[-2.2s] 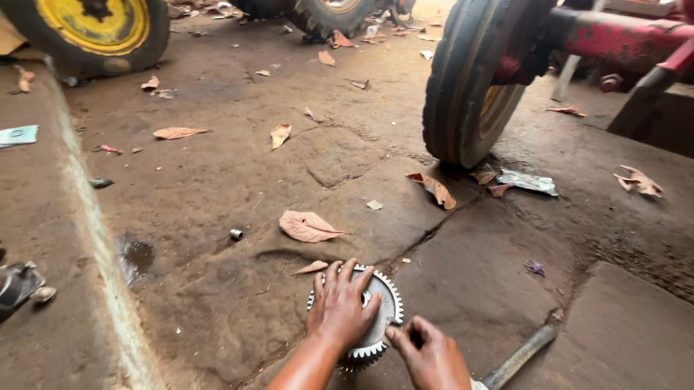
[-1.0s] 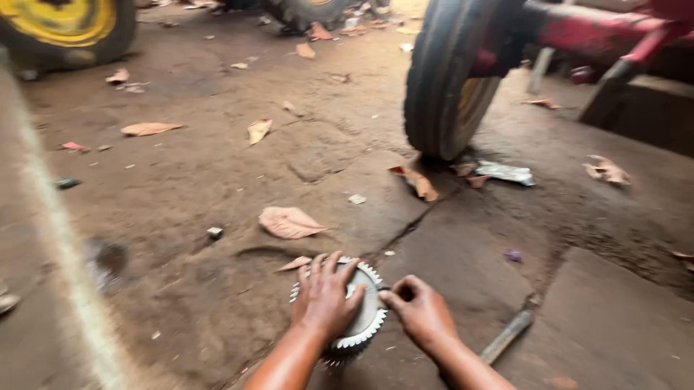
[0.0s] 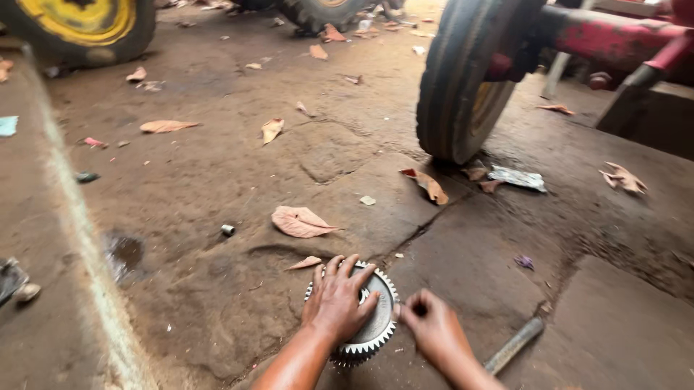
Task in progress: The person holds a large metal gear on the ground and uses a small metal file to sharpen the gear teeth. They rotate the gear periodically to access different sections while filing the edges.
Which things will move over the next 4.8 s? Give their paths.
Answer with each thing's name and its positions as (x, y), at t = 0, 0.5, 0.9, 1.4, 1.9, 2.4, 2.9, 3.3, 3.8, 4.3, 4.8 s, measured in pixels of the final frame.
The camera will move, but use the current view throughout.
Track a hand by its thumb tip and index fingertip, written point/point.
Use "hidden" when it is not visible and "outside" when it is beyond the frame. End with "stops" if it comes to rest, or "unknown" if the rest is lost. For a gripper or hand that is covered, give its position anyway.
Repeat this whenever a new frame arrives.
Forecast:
small flat abrasive file piece: (399, 311) (399, 297) (398, 295) (390, 313) hidden hidden hidden hidden hidden hidden hidden
left hand: (378, 295)/(371, 263) (377, 294)/(372, 262) (377, 294)/(372, 263) (378, 295)/(372, 264) (376, 293)/(365, 258) (375, 292)/(357, 256) (379, 290)/(364, 258) (377, 292)/(365, 262) stops
right hand: (397, 305)/(409, 312) (397, 305)/(408, 314) (392, 308)/(406, 315) (388, 310)/(404, 312) (400, 341)/(395, 303) (401, 360)/(397, 298) (409, 367)/(403, 298) (412, 370)/(402, 299) (413, 348)/(403, 290) (408, 344)/(398, 306) (412, 355)/(401, 305)

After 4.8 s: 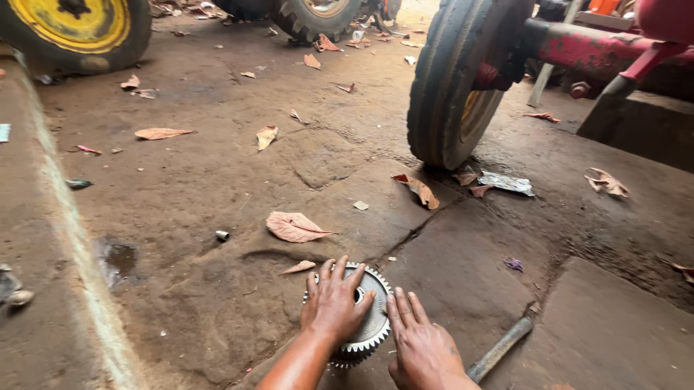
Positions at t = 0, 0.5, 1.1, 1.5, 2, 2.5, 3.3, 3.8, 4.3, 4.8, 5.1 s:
small flat abrasive file piece: hidden hidden hidden hidden hidden hidden (402, 304) (381, 318) (392, 302) (382, 328) (386, 327)
left hand: (373, 294)/(361, 264) (372, 304)/(367, 267) (369, 297)/(342, 257) (368, 302)/(345, 260) (371, 301)/(347, 259) (369, 303)/(345, 261) (371, 306)/(351, 261) (368, 299)/(349, 261) (368, 297)/(351, 263) stops
right hand: (404, 355)/(393, 306) (399, 361)/(387, 315) (399, 356)/(392, 308) (393, 365)/(387, 304) (387, 366)/(380, 303) (396, 370)/(392, 303) (408, 299)/(406, 290) (388, 312)/(397, 323) (390, 308)/(404, 322) (386, 310)/(404, 332) (386, 314)/(400, 334)

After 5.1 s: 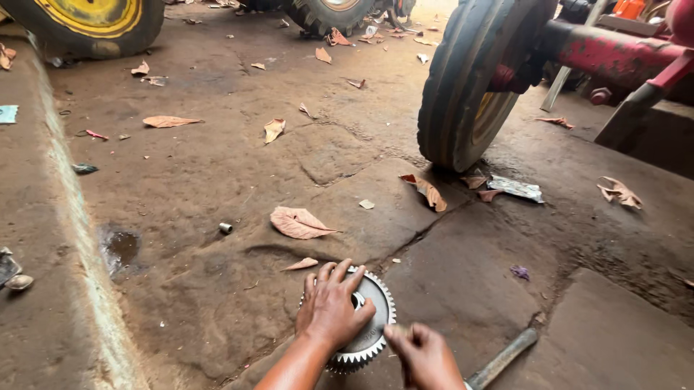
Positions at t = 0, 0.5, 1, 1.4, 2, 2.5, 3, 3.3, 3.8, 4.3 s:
large metal gear: (348, 314) (333, 307) (321, 314) (319, 303) (347, 306) stops
small flat abrasive file piece: (388, 330) (375, 299) (359, 326) (357, 301) (382, 293) (376, 308) (389, 304) (389, 310) (390, 296) (386, 291)
left hand: (369, 303)/(359, 268) (353, 288)/(342, 261) (338, 288)/(327, 262) (334, 283)/(320, 257) (368, 295)/(355, 265) (367, 299)/(357, 268) (374, 299)/(363, 269) stops
right hand: (389, 317)/(403, 338) (376, 305)/(392, 325) (362, 309)/(375, 326) (358, 296)/(371, 299) (382, 293)/(393, 293) (380, 304)/(388, 297) (389, 299)/(393, 299) (390, 300)/(392, 300) (388, 292)/(401, 295) (387, 298)/(397, 303)

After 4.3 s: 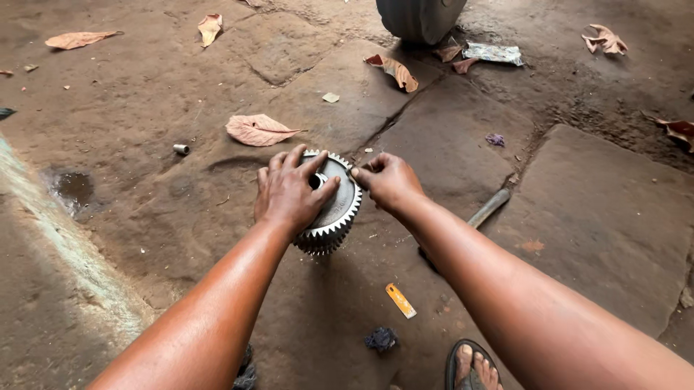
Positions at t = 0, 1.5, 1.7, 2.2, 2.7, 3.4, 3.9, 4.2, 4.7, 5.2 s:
small flat abrasive file piece: (352, 173) (356, 180) (360, 195) (361, 188) (351, 173) (348, 177) stops
dark gray rag: (245, 370) (245, 370) (245, 370) (245, 370) (245, 370) (245, 370) (245, 370) (245, 370) (251, 373) outside
left hand: (340, 182)/(325, 154) (339, 179)/(326, 152) (339, 179)/(325, 153) (339, 180)/(326, 154) (339, 181)/(326, 153) (340, 182)/(327, 155) (343, 181)/(325, 153) (285, 186)/(271, 170) (244, 376)/(236, 359) outside

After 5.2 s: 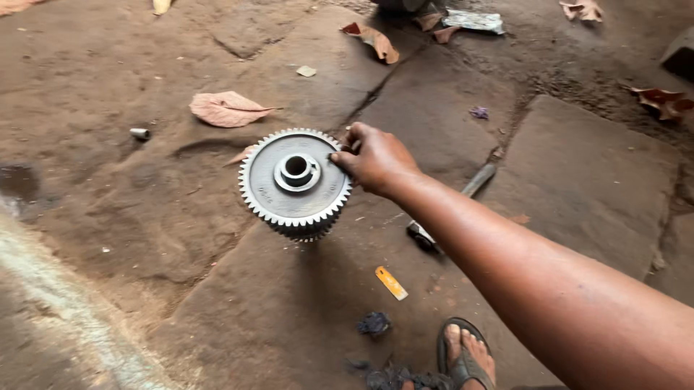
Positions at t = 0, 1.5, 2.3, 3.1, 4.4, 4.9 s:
large metal gear: (296, 179) (294, 178) (292, 183) (296, 181) (292, 184) (273, 187)
dark gray rag: (403, 380) hidden hidden hidden (425, 332) (439, 333)
small dark cloth wad: (374, 324) (374, 324) hidden (370, 326) (360, 299) (360, 299)
left hand: (415, 384)/(407, 377) (360, 144)/(342, 131) (329, 155)/(322, 135) (328, 156)/(320, 151) (323, 160)/(317, 155) (307, 164)/(299, 158)
right hand: (330, 156)/(346, 147) (351, 150)/(348, 147) (331, 160)/(350, 166) (396, 335)/(387, 319) (436, 317)/(439, 311) (553, 329)/(559, 325)

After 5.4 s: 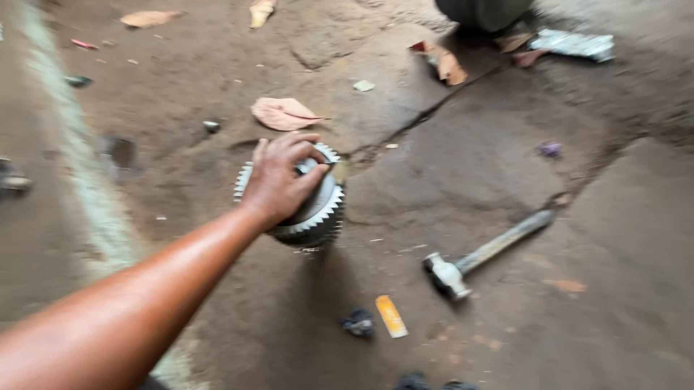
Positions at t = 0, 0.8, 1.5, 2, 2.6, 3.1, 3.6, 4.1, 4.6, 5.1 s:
large metal gear: (290, 190) (312, 190) (315, 194) (314, 191) (314, 189) (317, 188) (325, 188) stops
small flat abrasive file piece: (337, 171) (363, 167) (350, 166) (377, 180) (383, 181) (375, 185) (373, 182) (374, 192) (381, 190) (384, 176)
left hand: (323, 170)/(319, 165) (342, 169)/(337, 163) (341, 164)/(336, 159) (342, 183)/(322, 146) (342, 183)/(326, 145) (343, 182)/(328, 143) (342, 165)/(327, 139) stops

